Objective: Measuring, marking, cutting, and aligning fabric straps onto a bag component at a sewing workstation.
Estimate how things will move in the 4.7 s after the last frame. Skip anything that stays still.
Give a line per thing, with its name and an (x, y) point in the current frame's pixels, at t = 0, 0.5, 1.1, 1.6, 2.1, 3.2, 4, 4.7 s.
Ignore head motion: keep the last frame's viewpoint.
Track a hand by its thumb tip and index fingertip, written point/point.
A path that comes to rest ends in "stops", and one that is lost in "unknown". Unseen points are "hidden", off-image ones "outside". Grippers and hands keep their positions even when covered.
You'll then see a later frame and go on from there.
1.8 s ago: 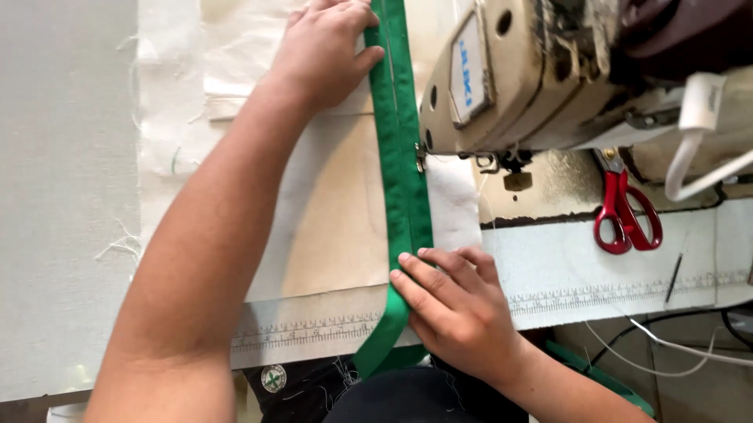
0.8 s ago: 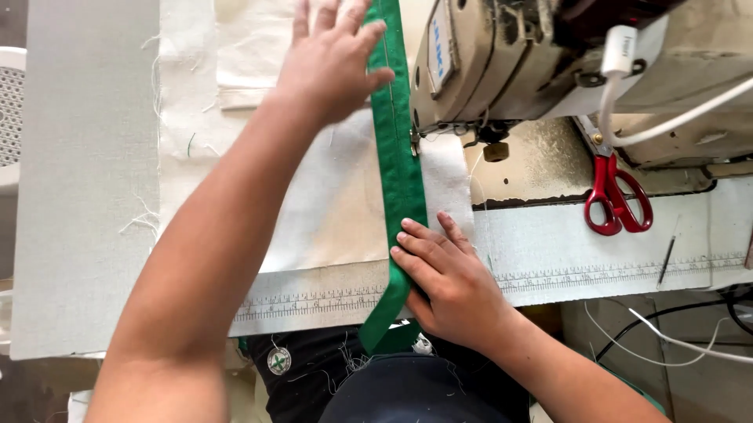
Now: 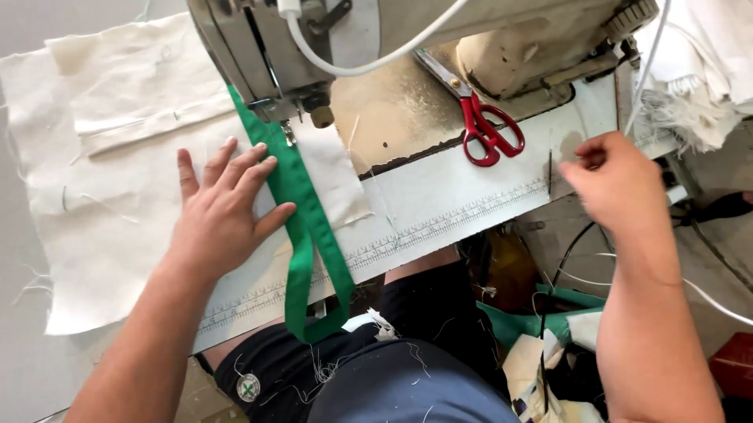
white fabric bag panel with pocket: (177, 165) (169, 148) (163, 155) (163, 155) (163, 155) (163, 155) (163, 155) (182, 140)
thin marking pen: (549, 170) (544, 161) (302, 170) (291, 174) (293, 175) (651, 138) hidden hidden
left hand: (290, 209)/(270, 162) (294, 215)/(271, 163) (293, 219)/(269, 157) (293, 218)/(268, 157) (293, 219)/(267, 158) (289, 215)/(264, 153) (220, 184)/(183, 161) (190, 129)/(195, 83)
right hand: (555, 166)/(573, 156) (542, 177)/(554, 159) (298, 177)/(301, 168) (285, 181)/(282, 174) (283, 180)/(284, 174) (641, 144)/(658, 128) (555, 136)/(553, 133) (314, 222)/(304, 195)

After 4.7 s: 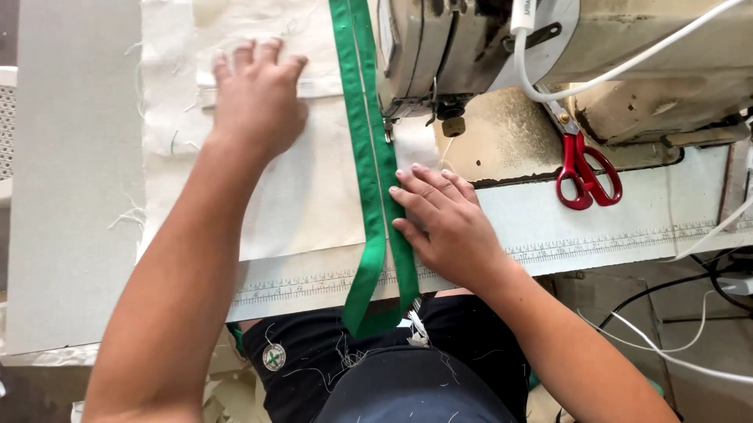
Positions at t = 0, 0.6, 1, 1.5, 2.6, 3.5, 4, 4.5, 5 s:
white fabric bag panel with pocket: (288, 112) (277, 123) (274, 121) (267, 97) (270, 80) (273, 65) (263, 149) (314, 219) (303, 210)
green fabric strap: (376, 170) (385, 178) (380, 179) (377, 161) (378, 145) (377, 132) (383, 143) (390, 141) (398, 139)
left hand: (300, 103)/(315, 60) (390, 195)/(389, 157) (386, 204)/(379, 162) (381, 181)/(375, 137) (386, 152)/(376, 103) (380, 138)/(369, 85) (332, 69)/(311, 50) (372, 183)/(363, 136) (380, 189)/(380, 148)
right hand: (396, 221)/(392, 193) (401, 241)/(394, 216) (398, 248)/(394, 214) (391, 220)/(388, 185) unknown

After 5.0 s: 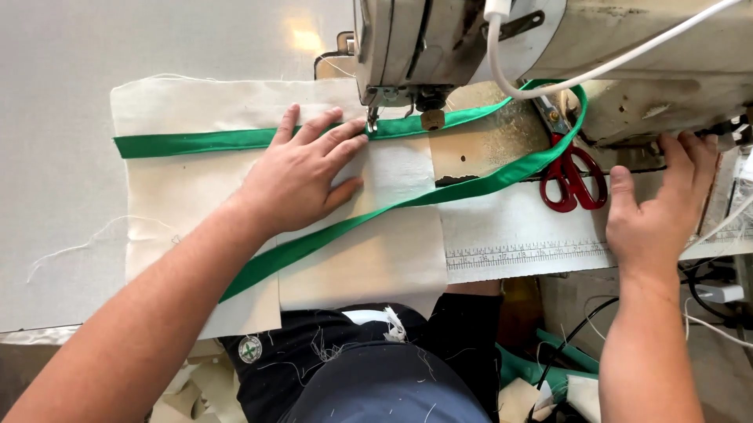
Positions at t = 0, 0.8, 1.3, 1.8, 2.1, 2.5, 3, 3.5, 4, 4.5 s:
white fabric bag panel with pocket: (280, 200) (279, 190) (276, 190) (284, 192) (282, 194) (435, 214) (444, 210) (447, 208) (452, 198) (449, 176)
green fabric strap: (382, 129) (382, 117) (376, 117) (372, 116) (366, 118) (365, 183) (364, 190) (369, 190) (373, 189) (371, 182)
left hand: (361, 181)/(363, 138) (358, 166)/(361, 123) (355, 167)/(357, 124) (303, 127)/(313, 91) (237, 112)/(248, 97) (367, 241)/(353, 182) (378, 287)/(356, 201) (386, 279)/(368, 199) (394, 280)/(379, 200) (412, 293)/(364, 260)

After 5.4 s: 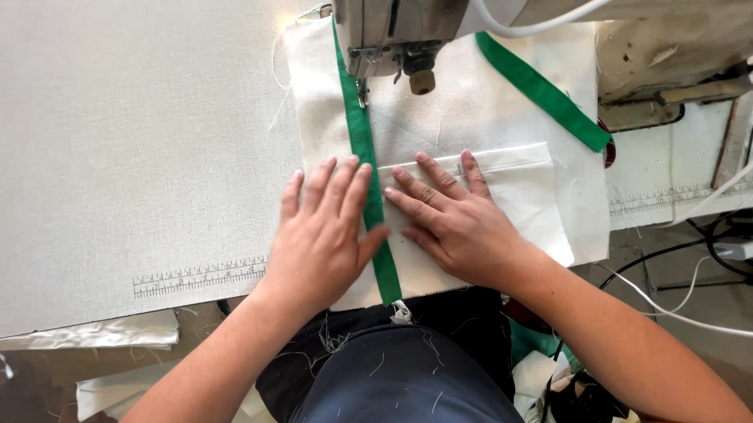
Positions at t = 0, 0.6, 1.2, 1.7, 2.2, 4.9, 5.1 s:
white fabric bag panel with pocket: (447, 147) (446, 125) (444, 101) (443, 108) (450, 91) (119, 60) (123, 114)
green fabric strap: (364, 153) (361, 133) (357, 118) (357, 117) (356, 119) (68, 147) (80, 215)
red-handled scissors: (608, 147) (608, 147) (608, 147) (608, 147) (608, 147) (608, 147) (561, 107)
left hand: (389, 228)/(366, 167) (394, 244)/(371, 153) (382, 213)/(361, 149) (378, 209)/(360, 139) (369, 159)/(352, 95) (225, 103)/(153, 131) (236, 162)/(188, 105)
right hand: (405, 232)/(386, 189) (397, 223)/(387, 156) (398, 220)/(385, 196) (406, 235)/(383, 208) (399, 190)/(377, 163) (578, 115)/(582, 110) (556, 137)/(576, 103)

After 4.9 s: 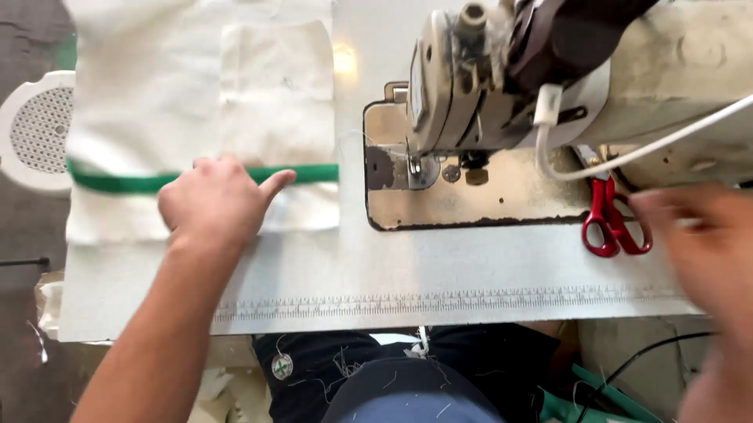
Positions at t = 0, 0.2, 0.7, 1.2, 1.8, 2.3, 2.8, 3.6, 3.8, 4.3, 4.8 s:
white fabric bag panel with pocket: (202, 112) (201, 158) (208, 229) (216, 234) (220, 234) (228, 216) (209, 174) stops
green fabric strap: (153, 184) (155, 246) (238, 351) (243, 356) (284, 338) (312, 295) (290, 225) (262, 342) (291, 348) (368, 354) (364, 353)
red-handled scissors: (605, 197) (598, 196) (588, 253) (453, 322) (452, 340) (517, 287) (589, 190) (598, 186) stops
left hand: (289, 161)/(224, 177) (295, 216)/(260, 162) (355, 282)/(306, 219) (363, 291)/(314, 226) (244, 183)/(255, 173) (310, 301)/(318, 247) (284, 366)/(284, 358) outside outside outside (162, 409)/outside
right hand: (610, 205)/(614, 198) (587, 221)/(608, 190) (580, 279)/(587, 311) (451, 365)/(471, 368) (450, 381)/(468, 386) (515, 321)/(520, 337) (567, 231)/(591, 212) outside outside outside (242, 420)/outside

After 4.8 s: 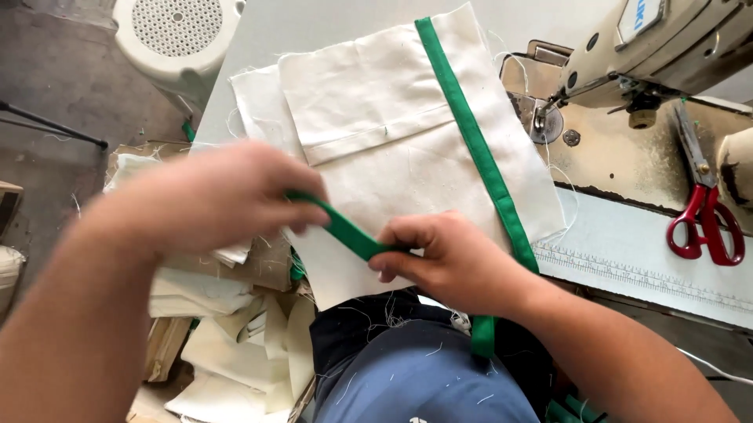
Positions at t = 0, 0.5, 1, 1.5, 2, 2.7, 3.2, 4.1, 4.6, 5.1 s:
white fabric bag panel with pocket: (394, 153) (385, 144) (527, 222) (572, 219) (568, 216) (579, 214) (582, 217) (575, 211) (578, 211) (585, 204)
green fabric strap: (512, 229) (358, 239) (463, 259) (525, 236) (521, 234) (519, 232) (505, 220) (516, 202) (516, 202) (520, 197)
left hand: (323, 222)/(307, 242) (309, 101)/(301, 81) (471, 199)/(476, 189) (527, 199)/(523, 195) (519, 199)/(521, 193) (505, 192)/(504, 194) (508, 180)/(506, 172) (498, 198)/(509, 156) (494, 194)/(515, 154) (517, 192)/(512, 155)
right hand: (373, 263)/(380, 275) (370, 90)/(370, 59) (533, 225)/(554, 183) (543, 135)/(547, 136) (566, 195)/(579, 160) (590, 157)/(605, 134) (518, 206)/(526, 180) (522, 195)/(519, 162) (520, 199)/(517, 162) (517, 215)/(525, 171)

